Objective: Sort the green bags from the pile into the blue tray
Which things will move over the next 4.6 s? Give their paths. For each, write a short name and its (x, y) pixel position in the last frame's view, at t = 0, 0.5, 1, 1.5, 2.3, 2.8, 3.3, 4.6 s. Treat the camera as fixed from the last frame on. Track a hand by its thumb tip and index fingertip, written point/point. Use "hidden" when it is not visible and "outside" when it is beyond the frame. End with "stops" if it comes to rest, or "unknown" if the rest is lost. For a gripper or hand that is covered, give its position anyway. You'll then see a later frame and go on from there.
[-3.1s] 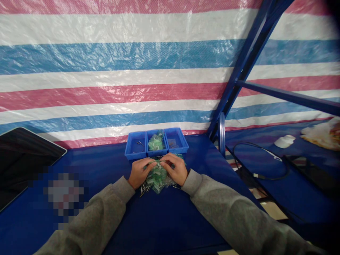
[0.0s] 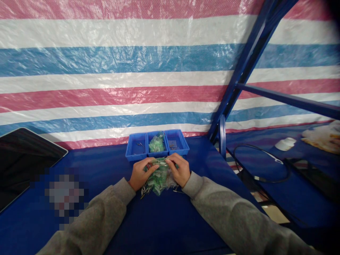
small green plastic bag: (160, 163) (158, 161) (159, 162) (158, 163) (159, 163) (159, 163) (158, 160) (157, 145)
left hand: (157, 167)/(157, 163) (153, 164)/(151, 155) (155, 165)/(156, 164) (155, 164)/(156, 165) (155, 164)/(154, 166) (154, 164)/(156, 158) (152, 161)/(151, 158) (147, 160)/(149, 157)
right hand: (168, 162)/(164, 163) (165, 165)/(162, 158) (165, 163)/(164, 165) (163, 165)/(162, 165) (165, 163)/(164, 160) (165, 164)/(161, 160) (165, 164)/(162, 154) (166, 149)/(165, 148)

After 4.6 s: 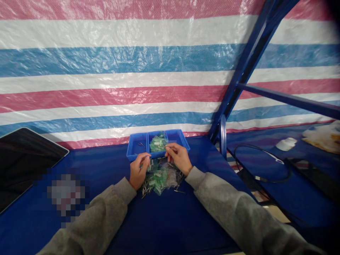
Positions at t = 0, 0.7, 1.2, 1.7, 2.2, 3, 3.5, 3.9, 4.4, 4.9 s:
pile of green bags and screws: (160, 178) (160, 178) (160, 177) (160, 171) (160, 170) (160, 170) (161, 171) stops
left hand: (148, 159)/(150, 157) (154, 191)/(154, 163) (158, 195)/(156, 165) (161, 185)/(159, 162) (160, 184)/(159, 163) stops
right hand: (167, 149)/(166, 148) (172, 200)/(167, 166) (167, 190)/(165, 163) (162, 182)/(163, 160) unknown

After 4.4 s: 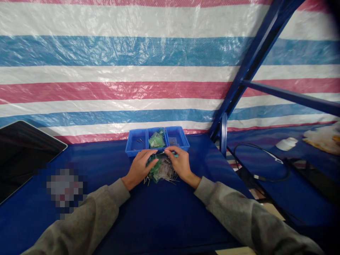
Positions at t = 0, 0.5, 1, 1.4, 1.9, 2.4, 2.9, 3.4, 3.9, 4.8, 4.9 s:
small green plastic bag: (161, 154) (159, 159) stops
left hand: (157, 161)/(157, 153) (155, 161)/(157, 158) (154, 161)/(156, 159) (154, 161)/(156, 159) (154, 160)/(156, 159) (154, 160)/(154, 160) (153, 160)/(155, 160) (154, 161)/(156, 159) (153, 161)/(156, 157) (153, 162)/(154, 160) (153, 162)/(154, 161)
right hand: (168, 150)/(166, 151) (165, 156)/(161, 156) (166, 159)/(163, 158) (164, 158)/(162, 158) (164, 157)/(162, 160) (163, 159)/(161, 159) (164, 159)/(161, 157) (164, 159)/(161, 160) (164, 158)/(162, 161) (162, 160)/(161, 161) (162, 160)/(161, 162)

